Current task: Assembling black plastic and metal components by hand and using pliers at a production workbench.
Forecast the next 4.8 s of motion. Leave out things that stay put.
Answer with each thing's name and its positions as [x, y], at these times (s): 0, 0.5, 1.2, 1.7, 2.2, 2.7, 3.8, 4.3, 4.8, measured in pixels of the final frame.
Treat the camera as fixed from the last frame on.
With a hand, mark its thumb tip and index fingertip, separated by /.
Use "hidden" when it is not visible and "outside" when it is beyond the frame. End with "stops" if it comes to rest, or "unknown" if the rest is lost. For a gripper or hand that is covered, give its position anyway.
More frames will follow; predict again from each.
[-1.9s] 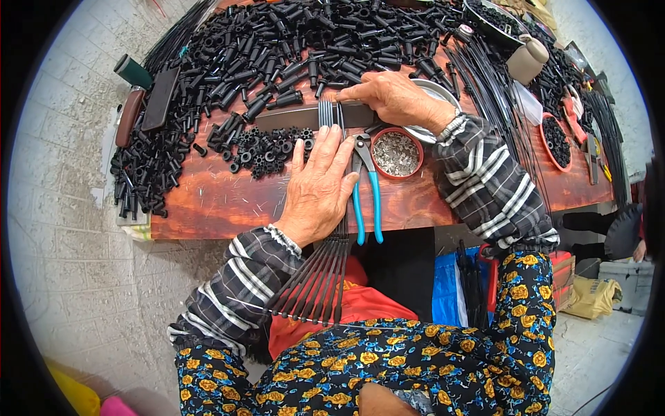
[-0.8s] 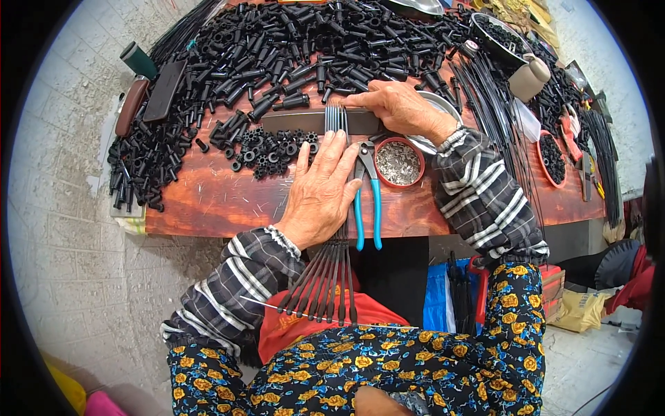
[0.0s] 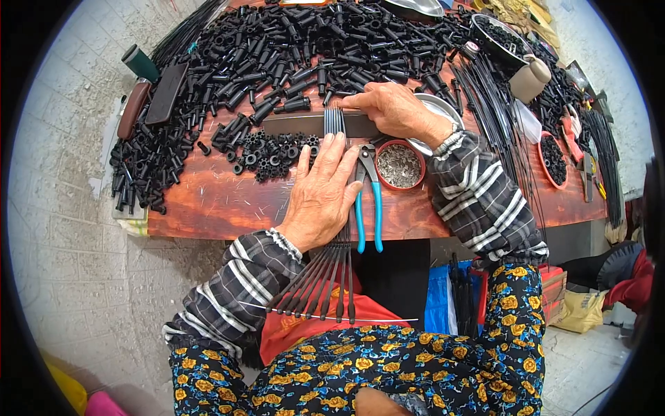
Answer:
thin silver wire: hidden hidden hidden hidden [432, 108] [348, 105] [343, 103] stops
right hand: [368, 106]/[340, 102] [371, 108]/[338, 104] [362, 108]/[358, 103] [431, 120]/[432, 114] [435, 108]/[436, 108] [381, 107]/[364, 97] [375, 104]/[350, 98] stops

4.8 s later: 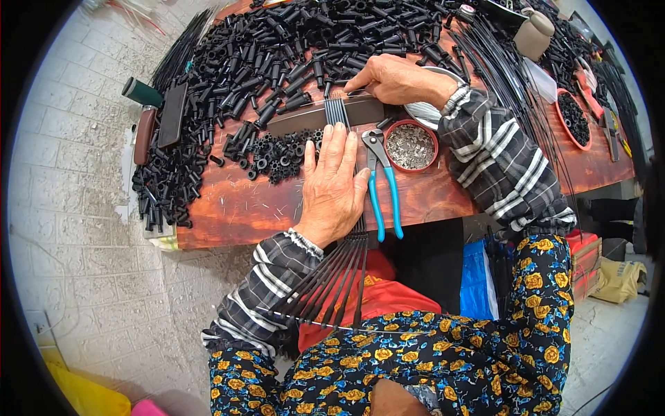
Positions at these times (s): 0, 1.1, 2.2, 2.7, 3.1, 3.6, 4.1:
bundle of black umbrella ribs: hidden hidden [352, 229] [351, 230] [324, 186] [291, 135] [288, 135]
thin silver wire: [341, 92] [342, 92] [334, 94] [323, 87] hidden hidden hidden
right hand: [377, 86]/[346, 86] [369, 89]/[341, 89] [366, 89]/[336, 88] [339, 89]/[325, 79] [359, 109]/[353, 100] outside outside

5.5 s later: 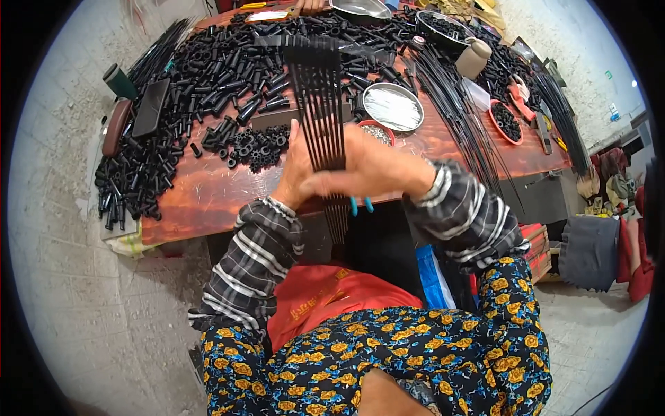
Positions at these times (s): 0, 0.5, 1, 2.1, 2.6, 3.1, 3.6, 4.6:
bundle of black umbrella ribs: [326, 151] [358, 94] [351, 205] [344, 155] [377, 100] [395, 164] [377, 174] [320, 184]
thin silver wire: hidden hidden [375, 297] hidden [260, 226] hidden hidden hidden
left hand: [332, 154]/[335, 125] [304, 8]/[371, 77] [350, 172]/[389, 183] [301, 128]/[321, 120] [245, 183]/[249, 165] [347, 286]/[367, 255] [359, 253]/[355, 252] [351, 283]/[347, 274]
right hand: [308, 193]/[309, 170] outside [311, 17]/[318, 45] [381, 139]/[368, 129] outside/[487, 7] unknown

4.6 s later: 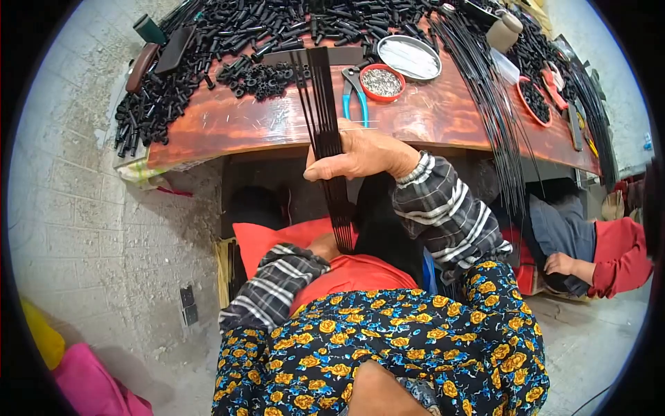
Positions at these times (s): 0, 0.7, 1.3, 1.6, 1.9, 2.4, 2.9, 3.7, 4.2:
bundle of black umbrella ribs: [328, 146] [326, 153] [347, 261] [344, 268] [347, 265] [346, 262] [344, 260] [341, 241] [341, 237]
thin silver wire: hidden hidden [338, 150] [333, 152] [331, 152] [334, 152] [336, 152] [352, 146] [353, 150]
thin silver wire: hidden hidden [338, 141] [334, 143] [329, 144] [319, 147] [320, 148] [343, 141] [344, 145]
left hand: [345, 253]/[344, 243] [305, 59]/[319, 33] [248, 186]/[264, 163] [305, 159]/[312, 150] [293, 153]/[302, 145] [310, 162]/[313, 157] [311, 166]/[316, 161] [196, 71]/[197, 66] [250, 47]/[252, 42]
right hand: [311, 179]/[314, 171] [329, 190]/[303, 175] [325, 187]/[318, 197] [314, 194]/[312, 205] [312, 191]/[307, 204] [316, 190]/[307, 200] [318, 188]/[311, 197] [335, 175]/[327, 186] [336, 177]/[328, 188]

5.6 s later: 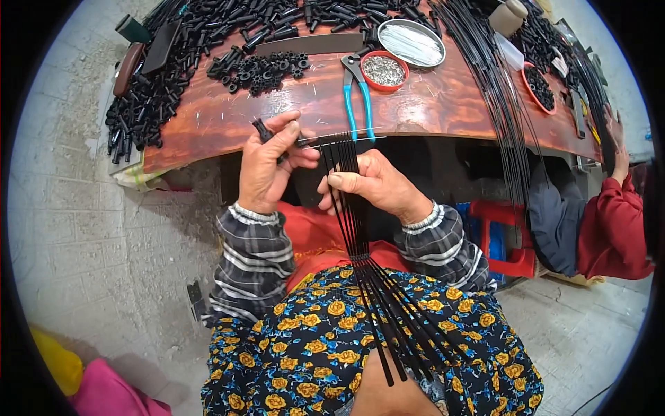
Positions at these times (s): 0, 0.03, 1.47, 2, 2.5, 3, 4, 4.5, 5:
black plastic runner sleeve: [303, 141] [305, 142] [312, 128] [310, 125] [310, 122] [307, 123] [309, 131] stops
black plastic flanged top cap: [267, 135] [268, 136] [268, 129] [272, 138] [272, 139] [271, 145] [276, 154] stops
left hand: [288, 126]/[295, 113] [291, 129]/[298, 115] [304, 134]/[306, 107] [307, 138]/[306, 117] [308, 129]/[307, 120] [305, 131]/[302, 119] [302, 138]/[306, 129] [300, 134]/[310, 123] [303, 138]/[306, 117]
right hand: [332, 179]/[323, 191] [332, 179]/[324, 191] [329, 175]/[321, 187] [324, 168]/[318, 182] [325, 170]/[319, 174] [325, 155]/[342, 172] [332, 153]/[341, 176] [336, 150]/[340, 170] [330, 155]/[338, 174]

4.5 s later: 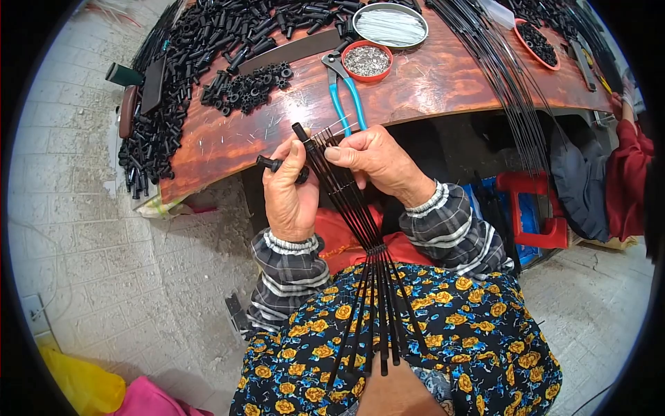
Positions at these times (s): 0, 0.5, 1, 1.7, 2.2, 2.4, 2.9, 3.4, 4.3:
bundle of black umbrella ribs: [376, 250] [374, 249] [372, 249] [368, 252] [367, 253] [368, 256] [369, 253] [366, 256] [364, 257]
black plastic runner sleeve: [302, 135] [301, 138] [303, 136] [322, 130] [330, 126] [331, 130] [326, 126] [331, 137] [327, 143]
black plastic flanged top cap: [273, 164] [270, 166] [269, 163] [285, 161] [280, 158] [258, 146] [299, 92] [307, 102] [304, 110]
left hand: [291, 145]/[300, 133] [295, 148]/[296, 127] [293, 145]/[288, 125] [310, 146]/[302, 119] [302, 151]/[301, 127] [256, 133]/[268, 116] [300, 78]/[315, 71] [310, 103]/[316, 89] [311, 121]/[312, 83]
right hand: [328, 154]/[339, 172] [324, 160]/[338, 177] [327, 151]/[337, 169] [337, 154]/[321, 132] [343, 149]/[331, 131] [347, 149]/[333, 141] [339, 147]/[327, 141] [340, 144]/[329, 139] [339, 148]/[328, 147]

